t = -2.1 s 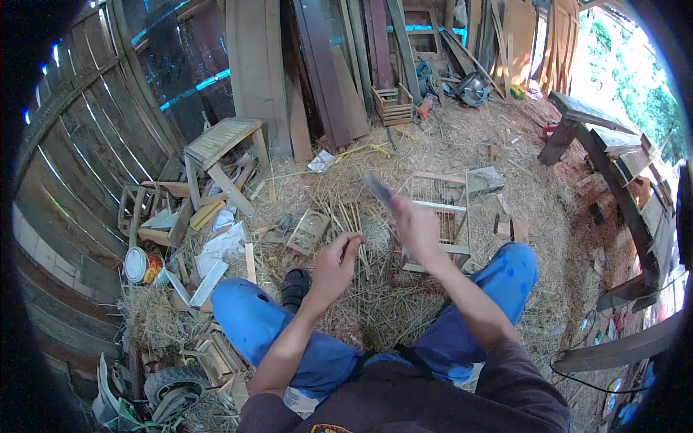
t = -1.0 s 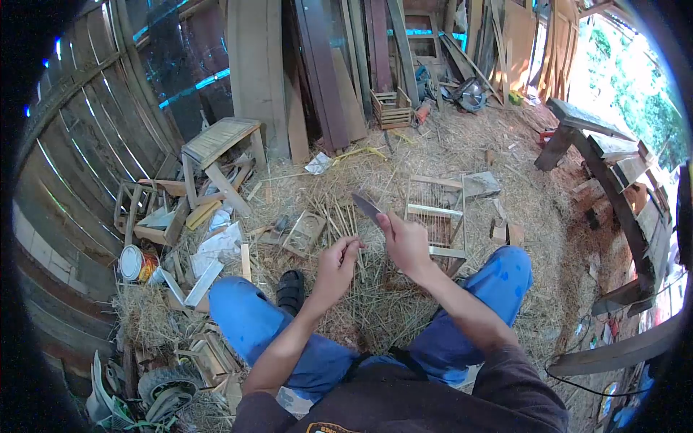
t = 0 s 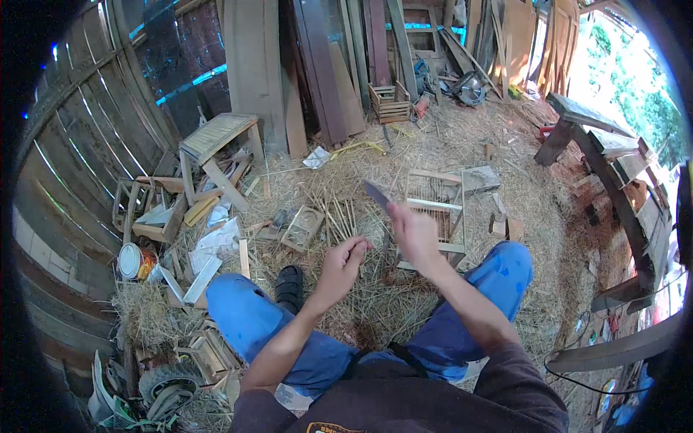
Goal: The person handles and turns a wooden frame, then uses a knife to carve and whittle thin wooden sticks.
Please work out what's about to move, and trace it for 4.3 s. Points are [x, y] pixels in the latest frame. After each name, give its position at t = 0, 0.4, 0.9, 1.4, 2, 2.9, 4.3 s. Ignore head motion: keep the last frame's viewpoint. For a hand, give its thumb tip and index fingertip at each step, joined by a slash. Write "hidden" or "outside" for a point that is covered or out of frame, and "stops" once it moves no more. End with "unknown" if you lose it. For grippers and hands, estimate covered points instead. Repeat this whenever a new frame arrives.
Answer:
knife: [382, 200] [391, 194] [362, 220] [394, 188] [365, 206] [394, 197] [408, 198]
left hand: [364, 246]/[369, 248] [365, 248]/[370, 249] [361, 245]/[365, 246] [357, 242]/[364, 243] [352, 237]/[358, 237] [357, 244]/[361, 241] [368, 249]/[378, 250]
right hand: [392, 206]/[394, 209] [404, 203]/[403, 204] [375, 223]/[381, 228] [401, 198]/[405, 204] [381, 210]/[385, 213] [398, 195]/[386, 219] [391, 203]/[387, 205]

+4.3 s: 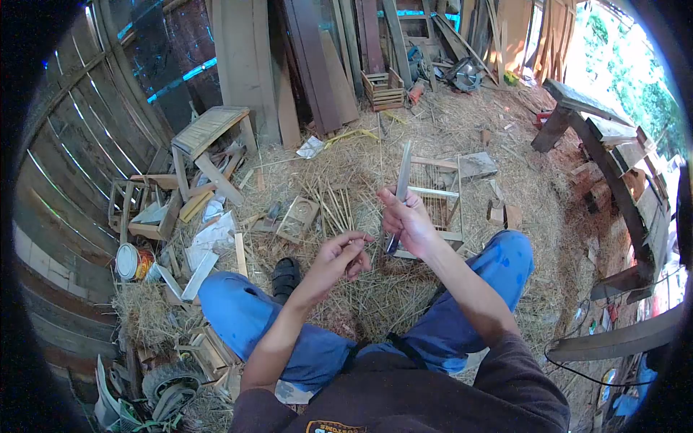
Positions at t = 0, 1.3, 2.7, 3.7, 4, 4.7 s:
knife: [402, 186] [386, 213] [464, 210] [454, 183] [450, 192] [444, 172]
wooden cage frame: [431, 208] [431, 208] [427, 192] [404, 189] [394, 185] [395, 191]
thin whittled stick: [374, 229] [352, 218] hidden hidden hidden hidden
left hand: [361, 241]/[372, 241] [334, 219]/[339, 223] [399, 208]/[399, 208] [371, 179]/[362, 171] [356, 171]/[352, 165] [334, 189]/[348, 187]
right hand: [385, 192]/[380, 194] [368, 220]/[368, 225] [455, 209]/[454, 217] [442, 182]/[439, 188] [437, 198]/[436, 201] [434, 174]/[432, 180]

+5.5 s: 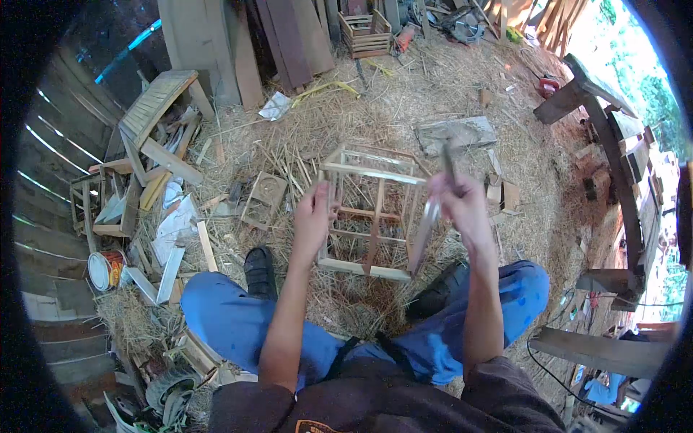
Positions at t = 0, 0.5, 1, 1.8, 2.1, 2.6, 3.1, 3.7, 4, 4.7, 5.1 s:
knife: [450, 171] [429, 190] [432, 177] [445, 168] [434, 167] [455, 170] [456, 166] [455, 164] [453, 165] [470, 174] [450, 176]
wooden cage frame: [374, 212] [374, 211] [376, 205] [379, 199] [379, 198] [380, 195] [380, 197] [379, 196] [380, 197] [382, 204] [352, 207]
thin whittled stick: hidden [393, 197] [384, 181] [386, 171] [384, 171] [389, 167] [386, 170] [386, 169] [392, 169] [420, 163] [398, 167]
left hand: [322, 183]/[325, 182] [324, 172]/[326, 169] [342, 188]/[351, 164] [345, 187]/[348, 154] [351, 188]/[356, 156] [349, 186]/[355, 155] [350, 186]/[356, 154] [351, 189]/[354, 157] [348, 186]/[356, 159] [389, 204]/[381, 174] [355, 193]/[345, 168]
right hand: [432, 181]/[430, 184] [420, 208]/[417, 200] [417, 188]/[419, 180] [416, 177]/[444, 152] [408, 178]/[434, 152] [417, 173]/[441, 157] [417, 175]/[461, 163] [414, 175]/[452, 161] [420, 175]/[439, 165] [454, 182]/[454, 179] [435, 181]/[437, 178]

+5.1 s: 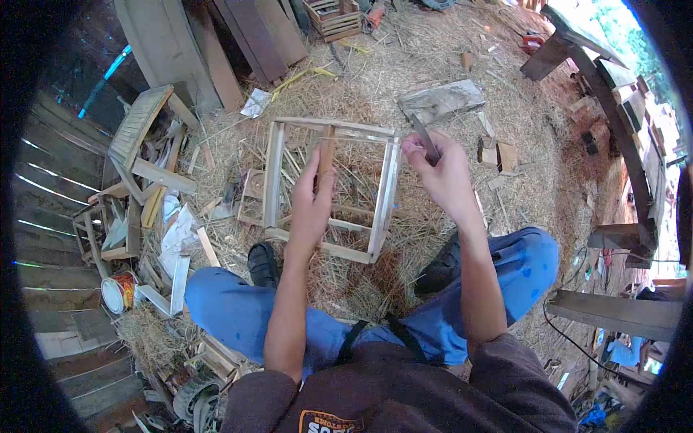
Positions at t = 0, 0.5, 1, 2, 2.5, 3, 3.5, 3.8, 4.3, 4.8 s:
knife: [424, 140] [427, 129] [426, 133] [421, 130] [422, 131] [428, 129] [418, 134] [420, 137] [395, 152] [389, 166]
wooden cage frame: [330, 188] [321, 208] [324, 209] [324, 208] [324, 208] [330, 208] [329, 209] [336, 209] [353, 219] [353, 220]
thin whittled stick: [368, 140] [362, 148] [363, 149] [361, 148] [361, 149] [369, 146] [362, 150] [361, 153] [351, 167] [336, 169]
left hand: [330, 173]/[318, 150] [313, 190]/[300, 157] [318, 187]/[305, 155] [320, 185]/[306, 155] [320, 186]/[307, 157] [326, 185]/[311, 153] [328, 191]/[312, 154] [338, 193]/[316, 158] [362, 208]/[340, 165] [360, 211]/[340, 168]
right hand: [409, 148]/[412, 144] [401, 147]/[406, 143] [403, 148]/[410, 146] [399, 148]/[406, 145] [400, 148]/[406, 145] [404, 147]/[410, 141] [402, 154]/[402, 151] [403, 154]/[403, 154] [383, 167]/[385, 163] [377, 170]/[379, 165]

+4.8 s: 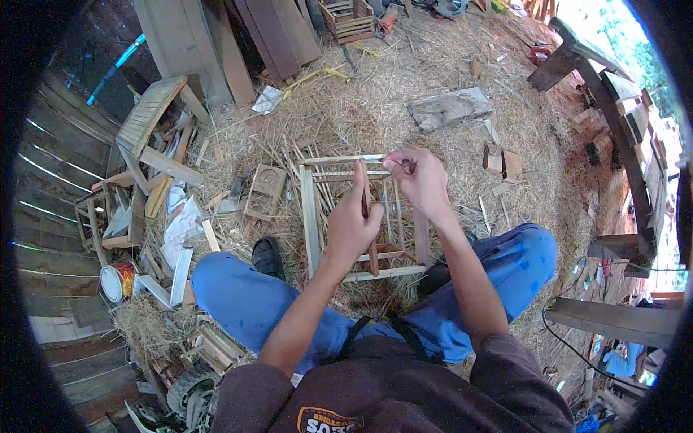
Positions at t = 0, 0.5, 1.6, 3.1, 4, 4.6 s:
knife: [403, 163] [435, 152] [407, 143] [354, 193] [355, 199] [343, 199]
wooden cage frame: [363, 216] [355, 209] [350, 199] [416, 155] stops
thin whittled stick: [352, 165] [372, 160] [348, 148] hidden hidden hidden
long flat wooden stick: hidden hidden hidden [324, 187] [322, 188] [307, 194]
left hand: [373, 206]/[355, 163] [364, 193]/[338, 159] [356, 182]/[341, 148] [327, 218]/[326, 216] [337, 222]/[336, 223] [326, 238]/[320, 232]
right hand: [391, 167]/[393, 163] [411, 162]/[411, 159] [387, 140]/[401, 128] [348, 202]/[353, 201] [346, 213]/[350, 210] [338, 219]/[354, 217]

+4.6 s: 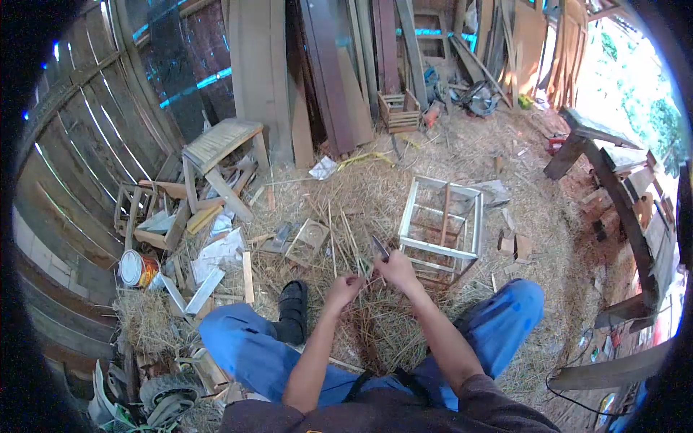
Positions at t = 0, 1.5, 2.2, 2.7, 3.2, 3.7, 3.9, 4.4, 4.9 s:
knife: [381, 249] [387, 246] [366, 243] [382, 243] [351, 262] [394, 219] [381, 244] [352, 261] [362, 268]
long flat wooden stick: [352, 244] [343, 184] [357, 195] [385, 196] [386, 196] [404, 208] [397, 201] [393, 199] [402, 197]
left hand: [360, 281]/[355, 277] [346, 237]/[358, 240] [352, 257]/[357, 251] [366, 259]/[368, 248] [361, 262]/[363, 247] [369, 284]/[374, 270] [367, 274]/[370, 264] [361, 263]/[368, 265] [367, 271]/[376, 261]
right hand: [375, 263]/[386, 265] [373, 254]/[383, 243] [370, 255]/[371, 240] [385, 255]/[383, 240] [371, 270]/[363, 255] [404, 239]/[404, 225] [397, 254]/[400, 235] [365, 271]/[374, 251] [371, 277]/[389, 258]

